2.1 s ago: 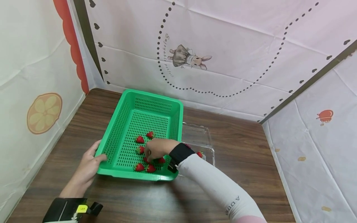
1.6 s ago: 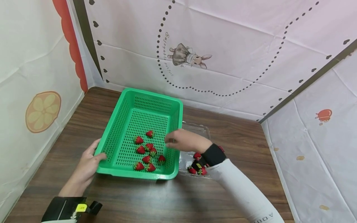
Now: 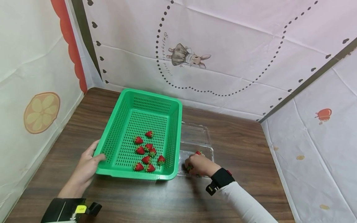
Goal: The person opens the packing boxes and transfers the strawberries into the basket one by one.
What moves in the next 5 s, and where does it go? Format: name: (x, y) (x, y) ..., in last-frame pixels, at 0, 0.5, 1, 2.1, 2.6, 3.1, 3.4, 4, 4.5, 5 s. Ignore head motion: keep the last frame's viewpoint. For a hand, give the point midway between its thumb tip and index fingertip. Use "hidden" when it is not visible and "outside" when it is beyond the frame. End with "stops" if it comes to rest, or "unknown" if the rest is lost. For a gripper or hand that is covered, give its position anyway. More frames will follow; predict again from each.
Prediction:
red strawberry: (189, 167) (189, 155) (180, 148) (155, 138) (146, 139) stops
right hand: (181, 169) (177, 160) (168, 152) (146, 140) (139, 137) (140, 137) (144, 135) (167, 135) (180, 143) (188, 155)

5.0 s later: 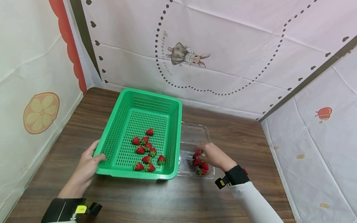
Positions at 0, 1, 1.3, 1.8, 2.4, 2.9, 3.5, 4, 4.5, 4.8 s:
red strawberry: (196, 162) (196, 164) (196, 164) (195, 160) (184, 147) (166, 144) (149, 145) (141, 149) (138, 155) (137, 156)
right hand: (188, 154) (186, 164) (186, 165) (185, 161) (175, 150) (156, 147) (140, 147) (131, 150) (127, 156) (128, 153)

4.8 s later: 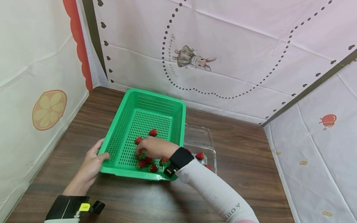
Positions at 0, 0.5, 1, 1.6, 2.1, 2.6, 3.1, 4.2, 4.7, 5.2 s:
red strawberry: (200, 156) (200, 156) (200, 156) (200, 156) (200, 157) (200, 160) (197, 162) (195, 155) (187, 144) (170, 142)
right hand: (132, 152) (150, 146) (175, 144) (190, 154) (189, 158) (190, 162) (189, 166) (184, 159) (176, 149) (159, 147)

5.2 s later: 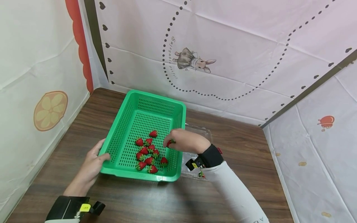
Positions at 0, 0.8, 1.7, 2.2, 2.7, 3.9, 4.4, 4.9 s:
red strawberry: (170, 143) (149, 148) (120, 158) stops
right hand: (159, 148) (141, 151) (130, 154) (139, 149) (172, 143) (198, 164) (197, 166) (195, 164)

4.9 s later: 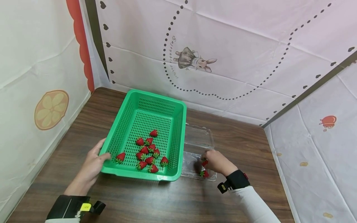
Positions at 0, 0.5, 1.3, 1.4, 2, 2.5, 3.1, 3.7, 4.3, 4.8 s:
red strawberry: (205, 162) (200, 155) (177, 147) (174, 147) (158, 148) (146, 146) (135, 147) stops
right hand: (196, 163) (191, 158) (170, 149) (168, 149) (149, 152) (138, 149) (133, 147) (153, 141) (190, 151) (195, 163)

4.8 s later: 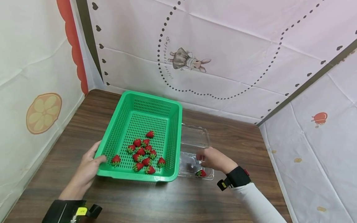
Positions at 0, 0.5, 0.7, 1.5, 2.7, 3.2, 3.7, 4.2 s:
red strawberry: (201, 173) (201, 173) (200, 173) (198, 164) (186, 141) (165, 141) (143, 147) (131, 153)
right hand: (192, 162) (192, 171) (191, 173) (190, 166) (175, 145) (154, 145) (134, 151) (123, 157)

